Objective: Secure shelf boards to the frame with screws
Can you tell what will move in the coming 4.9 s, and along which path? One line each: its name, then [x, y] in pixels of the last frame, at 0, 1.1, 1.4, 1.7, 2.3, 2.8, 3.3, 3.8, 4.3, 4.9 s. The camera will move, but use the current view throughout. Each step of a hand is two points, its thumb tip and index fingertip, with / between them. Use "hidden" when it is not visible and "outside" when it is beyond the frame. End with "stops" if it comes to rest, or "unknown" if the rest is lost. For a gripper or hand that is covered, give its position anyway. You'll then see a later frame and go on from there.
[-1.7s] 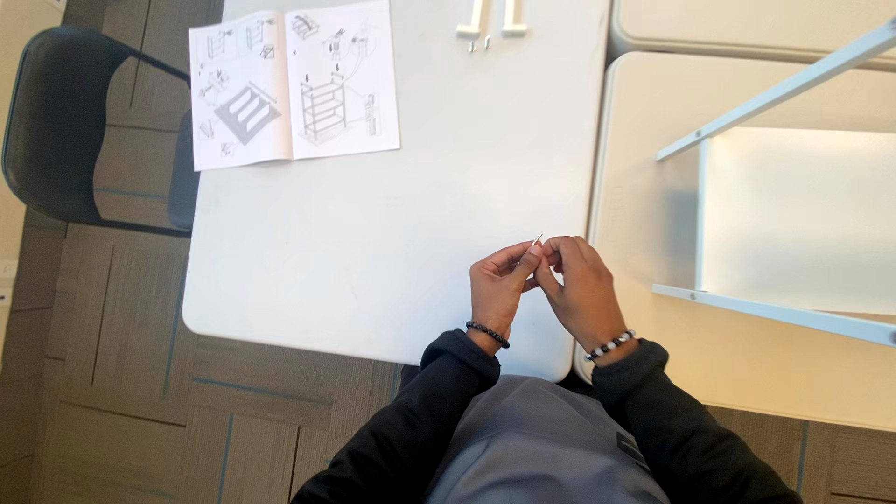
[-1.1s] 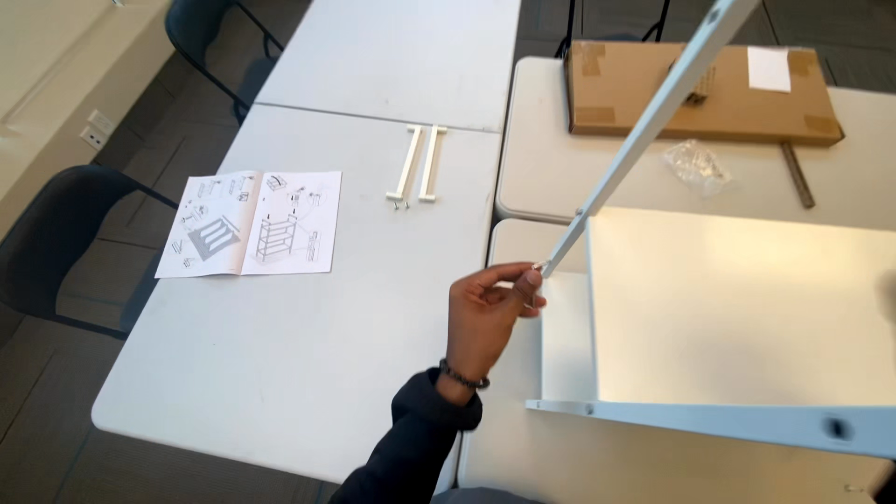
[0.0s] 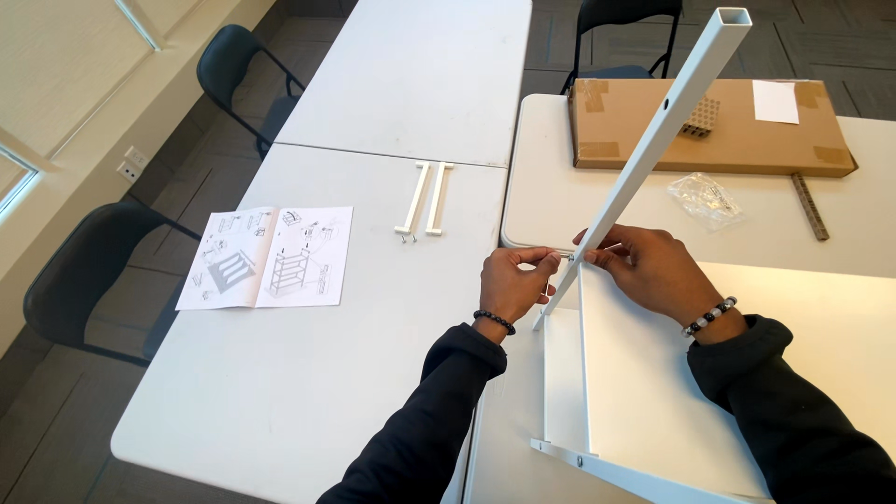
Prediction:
left hand: [555, 259]/[554, 252] [562, 252]/[557, 257] [557, 237]/[549, 221] [555, 246]/[567, 250] [545, 213]/[567, 232] [525, 223]/[552, 242] [519, 251]/[556, 271] [537, 233]/[559, 252] [566, 246]/[562, 266] [558, 273]/[575, 250]

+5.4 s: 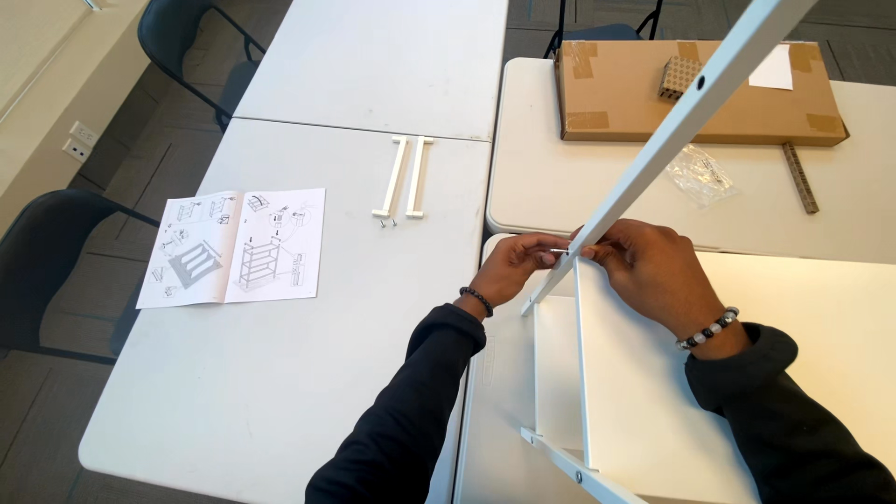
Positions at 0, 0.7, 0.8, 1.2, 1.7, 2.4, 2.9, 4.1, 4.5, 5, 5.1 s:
small metal hex key: [552, 251] [550, 252] [551, 251] [557, 249] [556, 227] [563, 245] [559, 290] outside [559, 470] [571, 464] [571, 493]
left hand: [556, 249]/[569, 237] [555, 240]/[561, 251] [556, 241]/[558, 252] [563, 237]/[568, 244] [570, 230]/[572, 227] [555, 235]/[563, 243] [550, 289]/[552, 292] [573, 477]/[575, 481] [570, 472]/[566, 464] [571, 490]/[568, 453] outside/[574, 478]
right hand: [590, 244]/[592, 242] [588, 244]/[592, 247] [588, 242]/[591, 245] [588, 244]/[592, 245] [597, 232]/[599, 229] [595, 240]/[603, 243] [590, 336]/[583, 326] outside/[616, 492] outside/[610, 486] outside/[616, 475] outside/[617, 476]

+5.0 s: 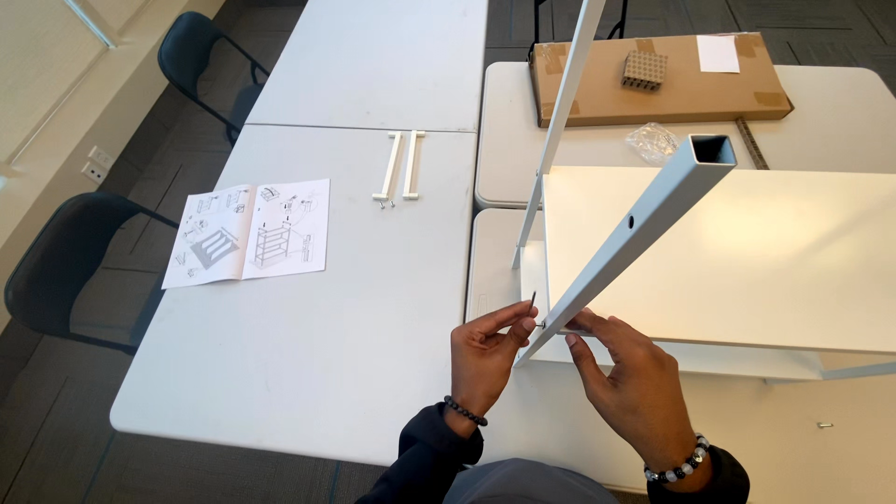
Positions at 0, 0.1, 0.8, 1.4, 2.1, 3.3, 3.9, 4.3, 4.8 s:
small metal hex key: [532, 308] [532, 325] [534, 311] [537, 328] [527, 330] [528, 326] [538, 356] [664, 412] outside
left hand: [531, 322]/[531, 305] [530, 329]/[535, 319] [512, 299]/[539, 310] [535, 333]/[549, 337] [541, 355]/[549, 318] [542, 337]/[541, 329] [561, 379]/[554, 376] [679, 445]/[671, 439] outside
right hand: [575, 341]/[566, 312] [573, 342]/[568, 312] [578, 344]/[569, 315] [576, 345]/[572, 316] [559, 349]/[563, 312] [565, 324]/[564, 316] [562, 382]/[559, 364] [677, 436]/[662, 418] outside

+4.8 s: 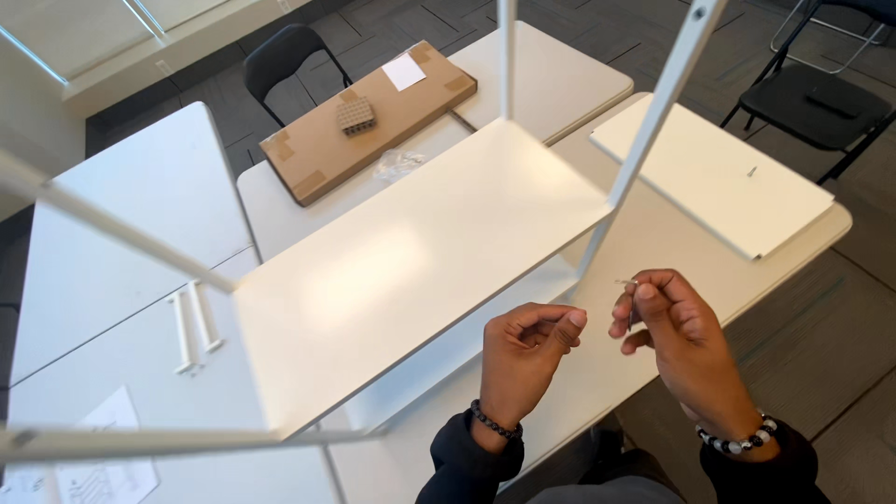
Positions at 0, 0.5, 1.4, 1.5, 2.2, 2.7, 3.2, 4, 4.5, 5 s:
small metal hex key: [631, 297] [655, 211] [651, 202] [648, 202] [642, 174] [634, 192] [661, 184] [641, 217] [634, 203] [624, 205]
left hand: [582, 315]/[583, 321] [669, 119]/[647, 100] [647, 110]/[656, 147] [648, 114]/[654, 150] [648, 120]/[653, 151] [643, 125]/[650, 154] [681, 91]/[656, 151] [645, 113]/[651, 148] [678, 97]/[656, 153] [646, 126]/[650, 155]
right hand: [643, 287]/[626, 292] [657, 198]/[642, 206] [645, 193]/[634, 201] [643, 195]/[631, 204] [663, 158]/[621, 172] [651, 202]/[628, 201] [697, 174]/[667, 184] [642, 203]/[636, 195] [650, 201]/[645, 193] [634, 201]/[647, 193]

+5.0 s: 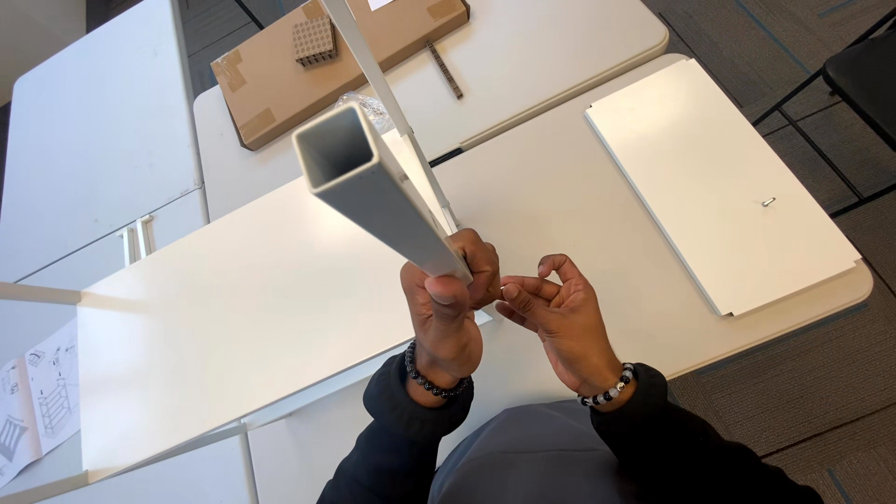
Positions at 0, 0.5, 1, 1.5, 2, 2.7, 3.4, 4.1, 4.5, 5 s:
small metal hex key: [503, 288] [502, 293] [500, 293] [521, 316] [516, 305] [498, 293] [497, 297] [515, 316] [520, 317] [523, 317]
left hand: [425, 290]/[481, 286] [418, 287]/[489, 285] [403, 226]/[481, 235] [402, 238]/[460, 244] [388, 237]/[453, 253] [371, 243]/[440, 257] [368, 261]/[436, 262] [370, 273]/[438, 273] [379, 259]/[444, 264] [389, 253]/[451, 263]
right hand: [511, 289]/[540, 275] [514, 290]/[552, 277] [510, 289]/[560, 286] [529, 304]/[503, 288] [521, 287]/[506, 278] [503, 276]/[494, 296] [506, 298]/[521, 343] [530, 282]/[519, 344] [519, 310]/[509, 295] [526, 324]/[503, 308]

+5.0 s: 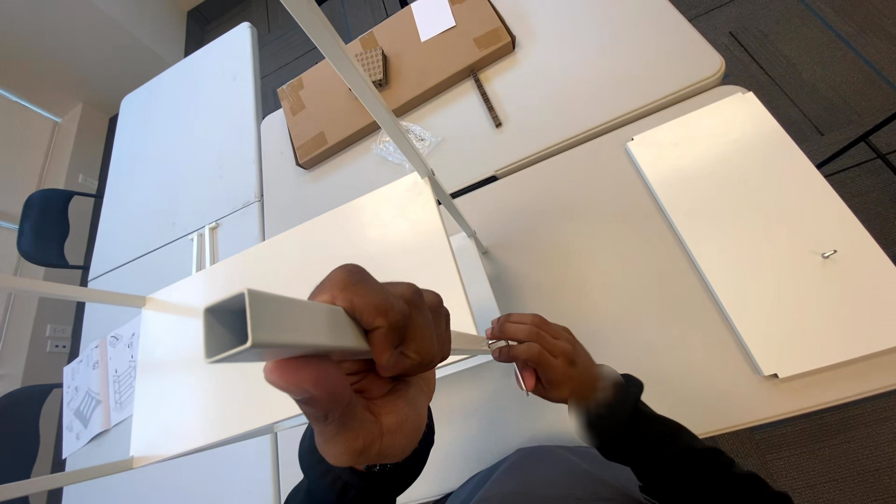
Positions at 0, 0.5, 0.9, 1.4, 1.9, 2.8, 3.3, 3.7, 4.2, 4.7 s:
small metal hex key: [517, 367] [511, 371] [512, 369] [516, 242] [441, 153] [424, 141] [430, 147] [433, 172] stops
left hand: [283, 375]/[388, 350] [288, 380]/[389, 359] [286, 379]/[390, 363] [357, 190]/[385, 208] [390, 130]/[377, 107] [387, 129]/[380, 110] stops
right hand: [517, 374]/[499, 355] [510, 362]/[498, 364] [516, 356]/[502, 363] [518, 246]/[504, 239] [437, 160]/[437, 152] [422, 158]/[430, 151] [433, 171]/[424, 147] [433, 170]/[423, 159] [436, 167]/[435, 176] [449, 169]/[439, 185]

